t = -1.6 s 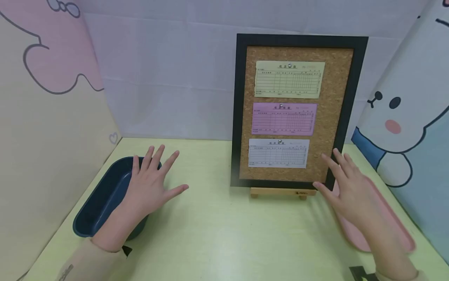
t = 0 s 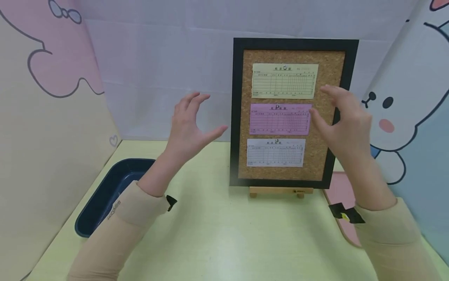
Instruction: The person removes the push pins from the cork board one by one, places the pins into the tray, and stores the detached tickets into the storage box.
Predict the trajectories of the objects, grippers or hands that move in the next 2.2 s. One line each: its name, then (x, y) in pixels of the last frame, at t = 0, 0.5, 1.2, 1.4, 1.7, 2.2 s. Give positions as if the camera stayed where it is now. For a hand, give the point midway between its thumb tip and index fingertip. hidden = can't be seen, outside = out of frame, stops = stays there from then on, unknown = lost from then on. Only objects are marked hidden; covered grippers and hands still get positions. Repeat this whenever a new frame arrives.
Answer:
left hand: (216, 111) (238, 94) (254, 78) (254, 79) (255, 82) (261, 89)
right hand: (317, 98) (308, 77) (290, 68) (290, 68) (288, 66) (284, 66)

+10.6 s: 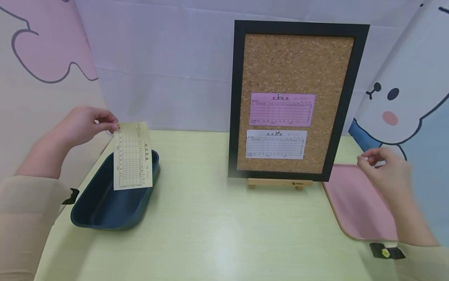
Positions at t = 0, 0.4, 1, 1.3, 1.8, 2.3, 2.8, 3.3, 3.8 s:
yellow paper ticket: (133, 155) (124, 164) (120, 177) (123, 182) (130, 185) stops
small metal push pin: (360, 157) (351, 166) (348, 176) (346, 181) (345, 186) stops
left hand: (116, 129) (112, 137) (113, 153) (117, 158) (120, 165) (126, 164) (126, 161) (129, 152) (138, 142)
right hand: (361, 158) (353, 167) (348, 177) (346, 181) (344, 188) (345, 188) (346, 187) (351, 175) (356, 162)

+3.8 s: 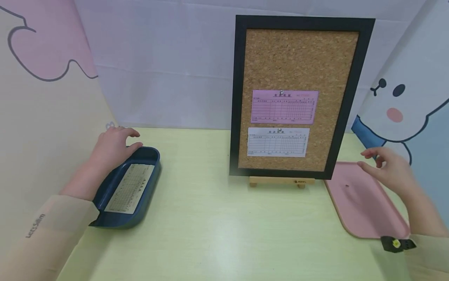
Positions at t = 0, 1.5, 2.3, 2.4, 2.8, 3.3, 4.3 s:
left hand: (138, 140) (186, 127) (222, 128) (227, 128) (241, 124) (250, 116) (253, 119)
right hand: (359, 160) (341, 135) (310, 117) (306, 115) (297, 103) (290, 96) (286, 93)

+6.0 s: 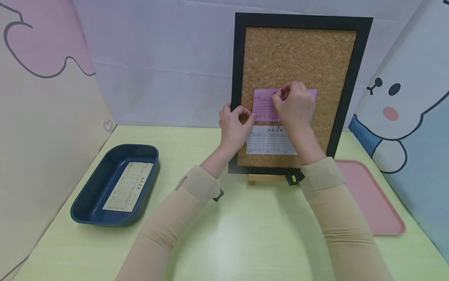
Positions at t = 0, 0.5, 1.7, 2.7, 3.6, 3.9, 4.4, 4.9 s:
pink paper ticket: (274, 107) (274, 107) (274, 107) (275, 107) (275, 107) (273, 106) (271, 118) (258, 119)
small metal push pin: (281, 91) (281, 91) (281, 91) (282, 92) (286, 98) (290, 97) (288, 104) (301, 111)
left hand: (251, 116) (251, 117) (251, 117) (251, 116) (246, 115) (250, 118) (256, 122) (240, 122)
right hand: (280, 90) (281, 90) (282, 91) (283, 92) (288, 96) (290, 96) (291, 104) (303, 110)

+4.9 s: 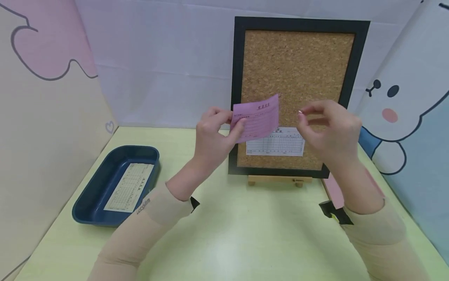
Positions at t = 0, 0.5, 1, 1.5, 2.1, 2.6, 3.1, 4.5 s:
pink paper ticket: (257, 119) (240, 116) (218, 116) (194, 124) (163, 134) (138, 144) (124, 160) (126, 187)
small metal push pin: (300, 112) (325, 118) (340, 124) (357, 133) (366, 150) (364, 161) (364, 168) (351, 180)
left hand: (240, 123) (216, 119) (194, 117) (168, 120) (144, 124) (124, 128) (114, 139) (131, 163)
right hand: (302, 111) (329, 117) (346, 123) (362, 132) (369, 151) (364, 162) (364, 169) (350, 180)

